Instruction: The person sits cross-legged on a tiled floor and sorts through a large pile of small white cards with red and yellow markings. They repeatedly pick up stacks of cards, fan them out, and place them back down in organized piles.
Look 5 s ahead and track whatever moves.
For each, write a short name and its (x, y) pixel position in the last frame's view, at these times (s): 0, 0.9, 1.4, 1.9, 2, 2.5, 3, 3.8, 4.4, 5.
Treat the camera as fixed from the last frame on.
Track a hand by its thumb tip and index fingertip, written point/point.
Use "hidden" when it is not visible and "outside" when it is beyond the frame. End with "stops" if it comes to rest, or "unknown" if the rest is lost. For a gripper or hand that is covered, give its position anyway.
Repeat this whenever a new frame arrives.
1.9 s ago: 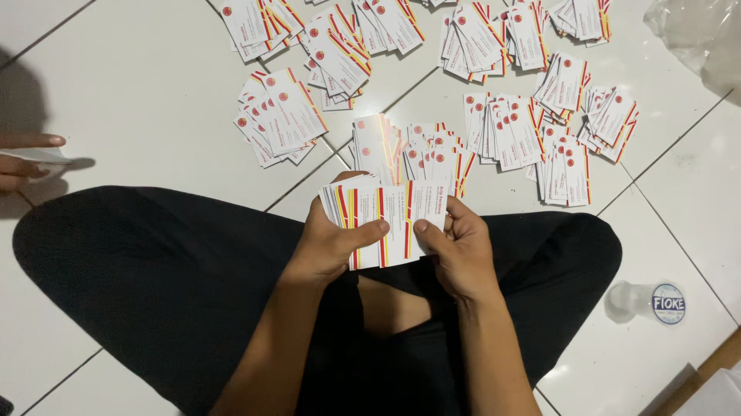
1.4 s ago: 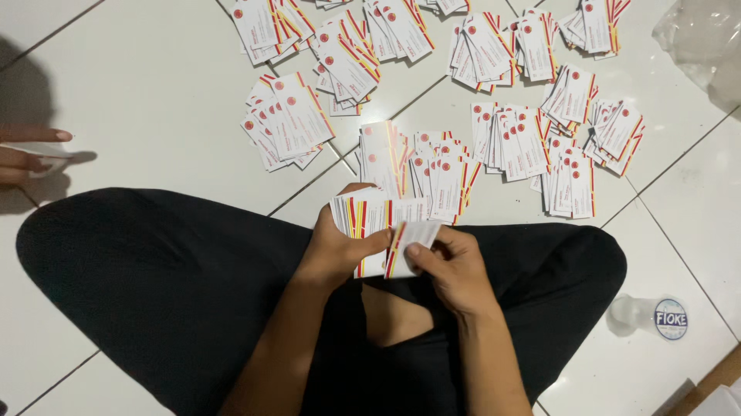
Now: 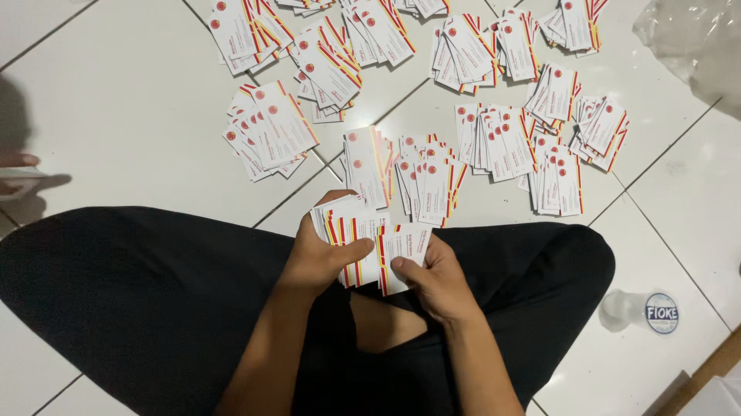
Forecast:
thick stack of white cards: (350, 237) (341, 229) (350, 230) (344, 231) (346, 232) (347, 231) (347, 232) (346, 231) (351, 239) (354, 222)
small bunch of white cards: (403, 254) (442, 197) (434, 176) stops
small bunch of white cards: hidden hidden hidden (395, 231) (396, 232) (398, 232) (396, 237) (403, 235) (391, 244) (380, 220)
left hand: (368, 245)/(358, 202) (353, 226)/(354, 203) (363, 222)/(357, 200) (371, 235)/(363, 202) (371, 240)/(361, 202) (363, 220)/(359, 202) (373, 230)/(362, 202) (355, 230)/(355, 200) (364, 243)/(367, 210) (374, 237)/(359, 199)
right hand: (381, 254)/(389, 238) (456, 192)/(450, 190) (388, 241)/(404, 186) (386, 235)/(389, 224) (383, 235)/(386, 222) (389, 234)/(393, 217) (379, 243)/(385, 225) (388, 241)/(391, 227) (400, 252)/(404, 223) (388, 235)/(390, 231)

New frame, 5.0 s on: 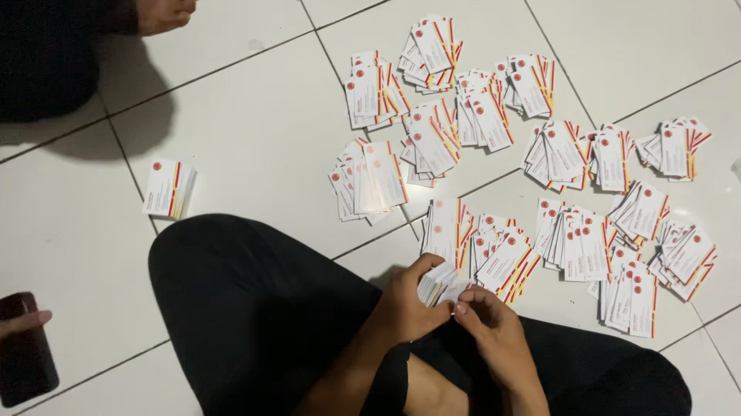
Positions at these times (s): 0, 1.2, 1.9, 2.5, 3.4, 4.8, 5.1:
thick stack of white cards: (435, 285) (427, 240) (439, 297) (539, 310) (485, 289) (433, 293) (433, 295)
small bunch of white cards: (456, 289) (489, 189) (472, 300) (576, 311) hidden (495, 318) (475, 318)
left hand: (453, 305)/(444, 266) (455, 256)/(443, 233) (467, 306)/(465, 273) (574, 331)/(561, 302) (510, 284)/(493, 265) (452, 305)/(444, 267) (461, 313)/(455, 274)
right hand: (458, 305)/(459, 301) (467, 202)/(503, 166) (452, 343)/(481, 311) (568, 348)/(581, 337) (511, 320)/(530, 290) (505, 309)/(499, 298) (469, 309)/(472, 294)

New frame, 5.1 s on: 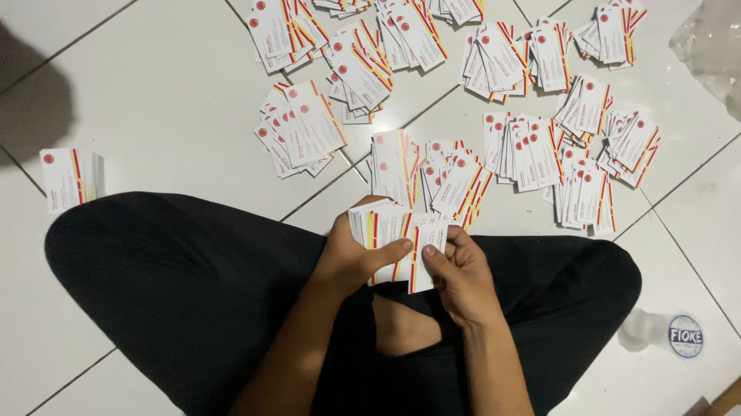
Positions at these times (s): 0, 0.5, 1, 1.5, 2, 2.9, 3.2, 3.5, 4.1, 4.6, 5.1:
thick stack of white cards: (380, 237) (381, 241) (374, 240) (373, 237) (382, 247) (389, 255) (395, 260) (408, 260) (410, 264) (419, 274) (412, 275)
small bunch of white cards: (427, 251) (427, 261) (432, 256) (441, 251) (429, 258) (426, 257) (417, 254) (417, 257) (422, 257) (437, 270) (437, 272)
left hand: (409, 249)/(400, 211) (401, 248)/(391, 212) (394, 241)/(386, 210) (381, 234)/(379, 205) (401, 249)/(396, 219) (414, 258)/(409, 229) (425, 266)/(417, 238) (437, 273)/(432, 225) (431, 286)/(429, 250) (419, 288)/(432, 262) (409, 289)/(430, 256)
right hand: (419, 243)/(421, 227) (423, 249)/(420, 236) (434, 244)/(428, 230) (455, 243)/(444, 232) (431, 242)/(426, 239) (428, 243)/(428, 237) (421, 245)/(416, 227) (432, 242)/(418, 222) (429, 268)/(430, 258) (446, 273)/(433, 264) (455, 268)/(426, 255)

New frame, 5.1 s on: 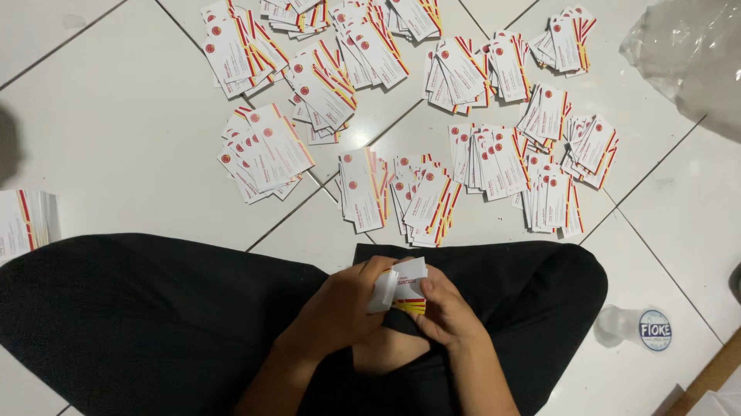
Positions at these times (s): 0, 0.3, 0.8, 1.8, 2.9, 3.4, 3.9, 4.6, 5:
thick stack of white cards: (382, 291) (381, 289) (345, 277) (435, 221) (483, 131) (437, 130) (377, 208) (331, 252) (338, 252)
small bunch of white cards: (410, 284) (405, 285) (364, 260) (456, 183) (535, 72) (509, 61) stops
small bunch of white cards: hidden hidden hidden hidden hidden hidden (433, 217) (382, 272) (410, 263)
left hand: (380, 306)/(398, 271) (397, 300)/(400, 265) (386, 296)/(370, 251) (469, 222)/(458, 206) (488, 106)/(503, 115) (457, 120)/(427, 103) (407, 210)/(396, 178) (362, 257)/(349, 223) (343, 255)/(336, 232)
right hand: (424, 281)/(397, 269) (423, 289)/(392, 270) (408, 307)/(383, 270) (460, 241)/(467, 218) (538, 82)/(554, 68) (519, 57)/(530, 53) (423, 207)/(420, 195) (368, 263)/(380, 244) (413, 244)/(405, 238)

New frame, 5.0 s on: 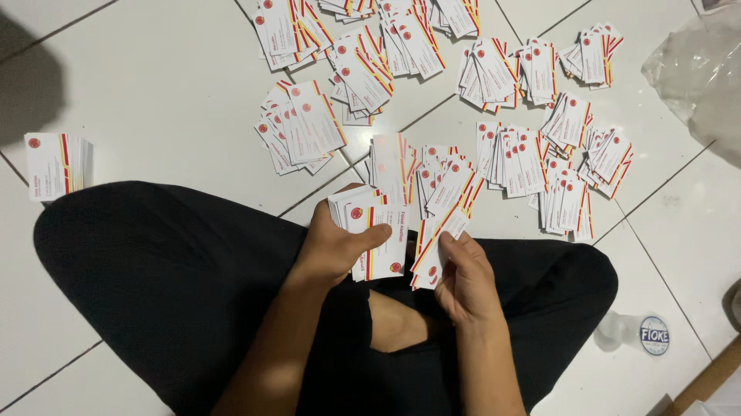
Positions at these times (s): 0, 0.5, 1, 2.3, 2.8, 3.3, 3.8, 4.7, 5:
thick stack of white cards: (370, 231) (366, 227) (361, 198) (386, 252) (398, 276) (391, 271) (398, 277) (397, 250) (392, 247)
small bunch of white cards: (438, 248) (427, 241) (439, 199) (412, 247) (421, 281) (415, 289) (424, 283) (419, 234) (419, 241)
left hand: (376, 233)/(368, 212) (383, 218)/(376, 197) (376, 179)/(372, 178) (410, 262)/(420, 238) (429, 276)/(430, 267) (418, 254)/(419, 252) (430, 281)/(430, 262) (428, 257)/(424, 230) (421, 250)/(417, 227)
right hand: (443, 231)/(434, 225) (416, 227)/(421, 219) (432, 191)/(438, 190) (411, 290)/(419, 249) (418, 323)/(424, 280) (413, 340)/(418, 291) (424, 314)/(426, 277) (421, 272)/(424, 250) (428, 277)/(428, 259)

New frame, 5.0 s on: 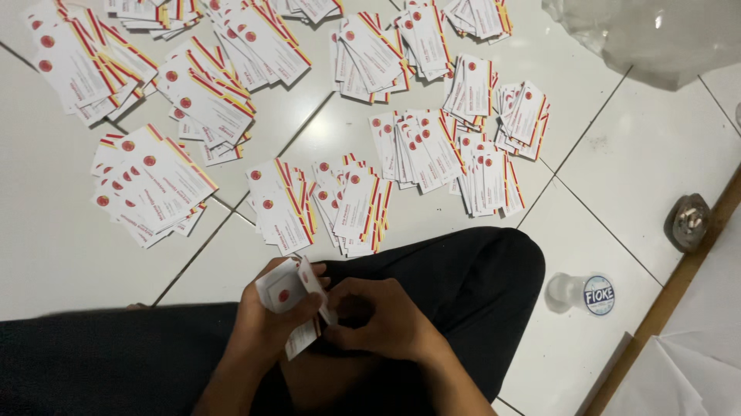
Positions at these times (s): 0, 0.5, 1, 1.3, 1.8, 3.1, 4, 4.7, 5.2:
thick stack of white cards: (287, 303) (301, 295) (297, 306) (294, 301) (285, 315) (242, 318) (187, 280) (166, 314) (166, 330)
small bunch of white cards: (316, 289) (330, 286) (553, 96) (526, 112) (517, 116) stops
small bunch of white cards: hidden hidden hidden hidden (339, 285) (318, 295) (278, 252) (314, 255) (282, 293)
left hand: (321, 298)/(316, 267) (335, 292)/(321, 254) (308, 297)/(316, 271) (303, 283)/(315, 274) (297, 301)/(299, 280) (248, 299)/(253, 279) (193, 256)/(179, 252) (185, 305)/(173, 267) (191, 305)/(184, 278)
right hand: (329, 333)/(326, 310) (350, 323)/(344, 307) (541, 114)/(551, 111) (541, 114)/(539, 120) (315, 286)/(325, 282) (314, 289)/(324, 258) (271, 238)/(268, 221) (315, 244)/(320, 223) (275, 278)/(287, 250)

